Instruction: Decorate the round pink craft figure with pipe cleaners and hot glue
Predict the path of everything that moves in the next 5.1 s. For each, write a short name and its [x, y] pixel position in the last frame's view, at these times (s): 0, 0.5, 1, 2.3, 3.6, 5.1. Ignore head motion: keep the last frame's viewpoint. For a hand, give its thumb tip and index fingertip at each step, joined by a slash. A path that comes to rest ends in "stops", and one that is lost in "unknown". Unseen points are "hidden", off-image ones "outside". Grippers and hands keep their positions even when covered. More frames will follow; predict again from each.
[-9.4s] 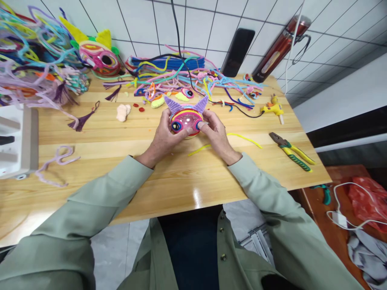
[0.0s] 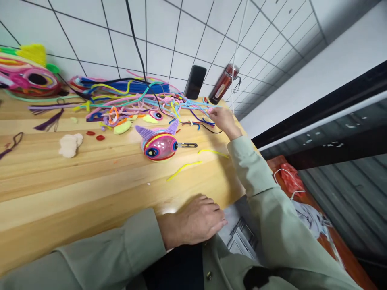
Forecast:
short blue pipe cleaner: [207, 122] [207, 136] [207, 155] [184, 161] [170, 146] [174, 153]

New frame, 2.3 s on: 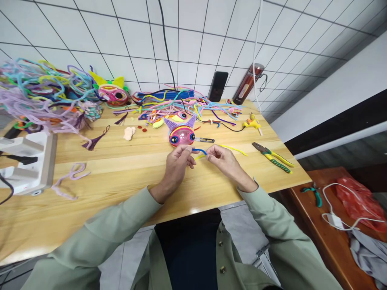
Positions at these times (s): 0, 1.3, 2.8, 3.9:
short blue pipe cleaner: [199, 151] [188, 137] [192, 144] [190, 146]
left hand: [195, 146]/[192, 150] [180, 139]/[179, 144] [183, 144]/[185, 146] [185, 147]/[188, 150]
right hand: [205, 156]/[206, 157] [195, 136]/[195, 138] [199, 136]/[197, 137] [192, 144]/[192, 147]

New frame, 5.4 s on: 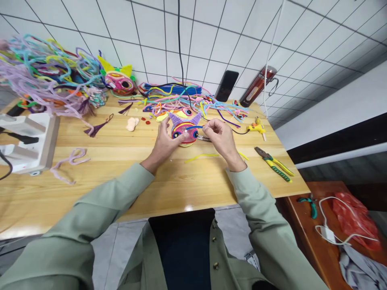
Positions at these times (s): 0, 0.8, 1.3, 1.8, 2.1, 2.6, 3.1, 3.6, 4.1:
round pink craft figure with purple horns: [185, 132] [190, 134] [190, 136] [188, 136] [188, 136] [190, 135] stops
short blue pipe cleaner: [193, 127] [191, 135] [192, 133] [191, 133] [190, 133] [192, 134] [193, 138] [194, 137] [197, 137]
left hand: [188, 134]/[173, 118] [196, 139]/[184, 125] [187, 136]/[184, 124] unknown
right hand: [202, 128]/[205, 132] [201, 134]/[202, 137] [200, 132]/[202, 135] [196, 132]/[202, 133] [195, 132]/[200, 134] [197, 135]/[201, 134] stops

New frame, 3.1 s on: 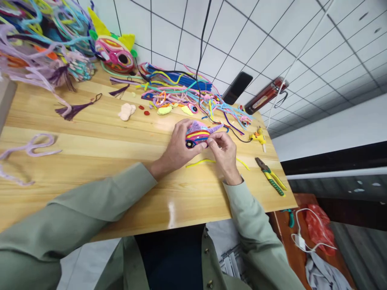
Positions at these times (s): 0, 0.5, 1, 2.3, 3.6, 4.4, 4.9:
short blue pipe cleaner: [199, 140] [200, 139] [204, 141] [200, 141] [199, 132] [196, 131] [196, 131]
left hand: [202, 144]/[194, 123] [202, 142]/[196, 123] [200, 140]/[197, 124] [195, 140]/[195, 124] [192, 131]/[190, 120] stops
right hand: [207, 139]/[208, 141] [208, 139]/[210, 142] [206, 138]/[210, 142] [202, 135]/[209, 142] [207, 133]/[208, 133] [203, 139]/[197, 131] [203, 139]/[198, 133]

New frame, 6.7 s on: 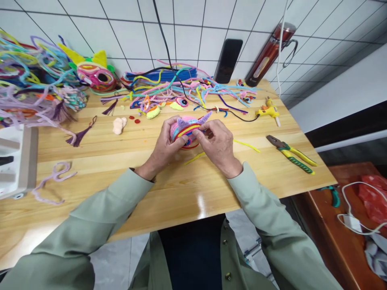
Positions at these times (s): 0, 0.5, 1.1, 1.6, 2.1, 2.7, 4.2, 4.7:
left hand: [188, 137]/[181, 120] [190, 141]/[182, 119] [188, 135]/[181, 120] [189, 137]/[181, 120] [188, 137]/[180, 119] [187, 136]/[180, 118] [181, 130]/[174, 119] [179, 132]/[172, 119]

